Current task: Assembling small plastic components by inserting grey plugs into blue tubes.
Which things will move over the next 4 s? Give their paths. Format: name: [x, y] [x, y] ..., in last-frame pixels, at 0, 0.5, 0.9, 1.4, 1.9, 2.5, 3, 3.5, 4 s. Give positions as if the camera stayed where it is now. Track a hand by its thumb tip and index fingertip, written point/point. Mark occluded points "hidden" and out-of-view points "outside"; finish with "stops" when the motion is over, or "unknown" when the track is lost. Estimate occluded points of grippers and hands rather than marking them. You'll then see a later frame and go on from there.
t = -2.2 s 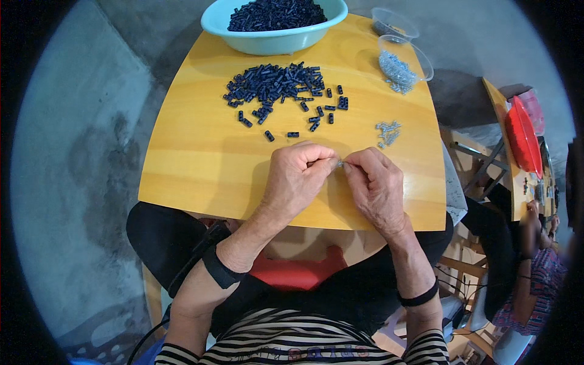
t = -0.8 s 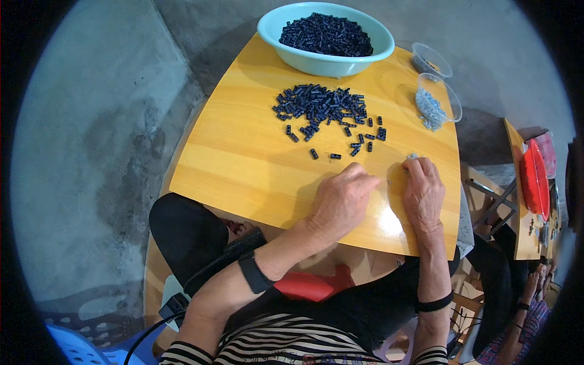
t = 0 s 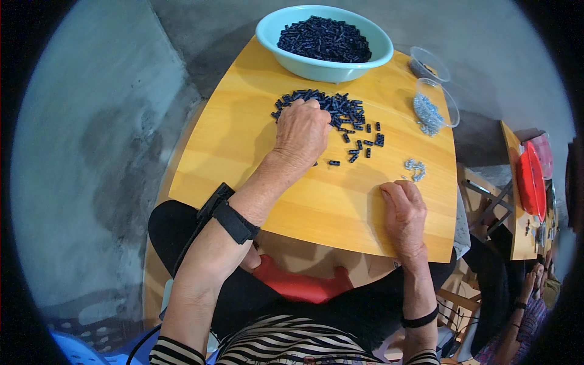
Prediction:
dark blue plastic tube: [334, 162] [334, 162] [334, 162] [334, 162] [334, 162] [364, 206] [358, 215] [346, 212] [345, 209]
dark blue plastic tube: hidden hidden hidden [336, 172] [313, 178] [340, 183] [362, 187] stops
left hand: [329, 126]/[324, 125] [328, 127]/[325, 126] [330, 129]/[333, 127] [329, 171]/[332, 166] [310, 179]/[313, 174] [340, 184]/[342, 181] [350, 212]/[355, 203] [343, 213]/[350, 206] [341, 211]/[348, 205]
right hand: [389, 195]/[388, 189] [391, 195]/[390, 189] [393, 193]/[392, 189] [390, 194]/[391, 185] [373, 186]/[374, 173] [369, 213]/[371, 211] [365, 221]/[367, 216] [393, 203]/[401, 196] [390, 188]/[396, 187]

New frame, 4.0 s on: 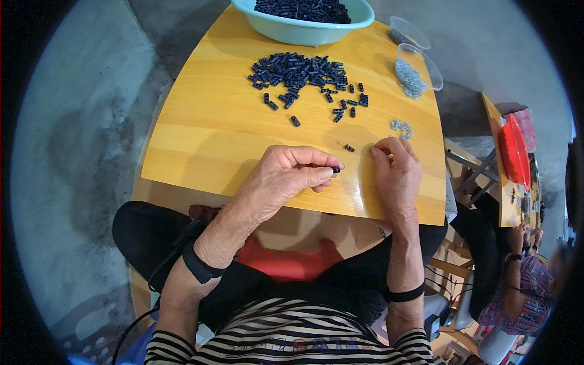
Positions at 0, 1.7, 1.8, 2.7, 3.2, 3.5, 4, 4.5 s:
dark blue plastic tube: [335, 170] [339, 189] [341, 190] [343, 195] [339, 190] stops
small grey plug: hidden [391, 204] [393, 201] [354, 178] [346, 184] [346, 185] [345, 188] [349, 183]
left hand: [330, 173]/[336, 167] [333, 190]/[339, 184] [334, 190]/[340, 184] [338, 198]/[344, 191] [334, 192]/[340, 188] [334, 192]/[341, 186] stops
right hand: [378, 150]/[383, 149] [402, 206]/[393, 199] [403, 202]/[394, 194] [364, 174]/[355, 171] [354, 179]/[351, 171] [353, 182]/[350, 176] [347, 184]/[347, 180] [353, 182]/[352, 177]

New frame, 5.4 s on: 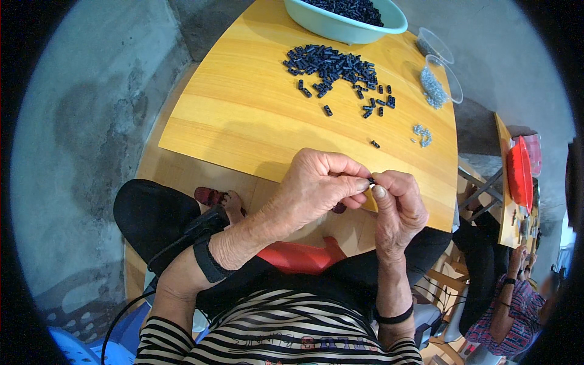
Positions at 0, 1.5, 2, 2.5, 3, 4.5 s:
dark blue plastic tube: [370, 181] hidden [370, 186] [374, 190] [376, 193] [364, 182]
left hand: [364, 183]/[366, 180] [363, 185]/[364, 181] [363, 193]/[363, 187] [364, 195]/[366, 188] [367, 197]/[373, 188] [358, 184]/[363, 177]
right hand: [372, 185]/[377, 180] [355, 189]/[372, 175] [356, 193]/[376, 179] [360, 196]/[377, 183] [370, 204]/[383, 184] [406, 167]/[405, 159]

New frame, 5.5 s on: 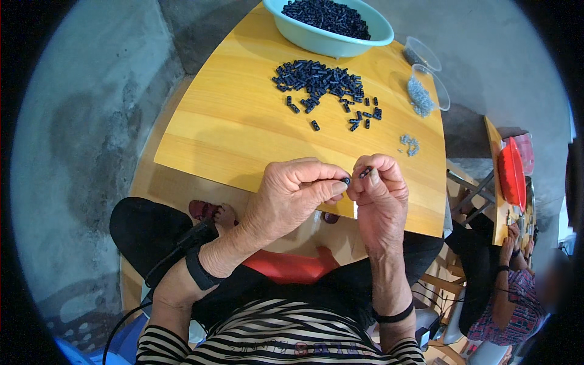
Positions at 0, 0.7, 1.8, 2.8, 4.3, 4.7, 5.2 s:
dark blue plastic tube: [366, 172] [358, 177] hidden [349, 178] hidden [352, 179] hidden
left hand: [340, 188]/[345, 179] [342, 190]/[346, 184] [340, 179]/[344, 175] [333, 170]/[344, 178] [339, 178]/[336, 174] [343, 185]/[342, 179] [343, 180]/[346, 170]
right hand: [372, 172]/[369, 164] [364, 181]/[362, 169] [347, 174]/[349, 166] [331, 194]/[349, 167] [351, 183]/[349, 168] [372, 116]/[355, 108] [333, 123]/[319, 120]

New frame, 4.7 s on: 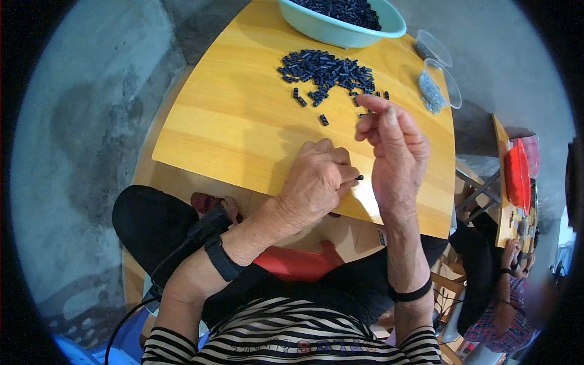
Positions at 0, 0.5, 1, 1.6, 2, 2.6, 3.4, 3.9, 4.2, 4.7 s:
dark blue plastic tube: [324, 120] [324, 120] [324, 120] [324, 120] [324, 120] [325, 123] [321, 129] [351, 147] [358, 153] [360, 167]
left hand: [352, 183]/[351, 177] [351, 178]/[355, 168] [352, 179]/[353, 157] [346, 186]/[343, 176] [352, 194]/[347, 188] [321, 132]/[322, 126] [315, 130]/[318, 124] [346, 149]/[349, 143] [351, 157]/[356, 149] [354, 174]/[363, 164]
right hand: [387, 113]/[367, 104] [344, 119]/[328, 115] [329, 125]/[320, 120] [393, 112]/[365, 105] [359, 205]/[366, 179] [470, 194]/[474, 180] [422, 158]/[423, 151] [413, 151]/[414, 149] [405, 163]/[404, 160] [381, 173]/[371, 170]

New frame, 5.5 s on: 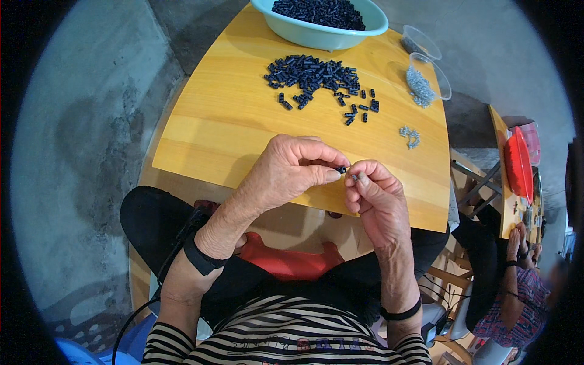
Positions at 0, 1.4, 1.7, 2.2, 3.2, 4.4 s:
dark blue plastic tube: [341, 170] [341, 175] [341, 172] [345, 171] [347, 171] [355, 176]
left hand: [335, 176]/[343, 163] [337, 180]/[343, 163] [337, 179]/[343, 162] [339, 175]/[347, 160] [340, 178]/[346, 164] [352, 180]/[355, 163]

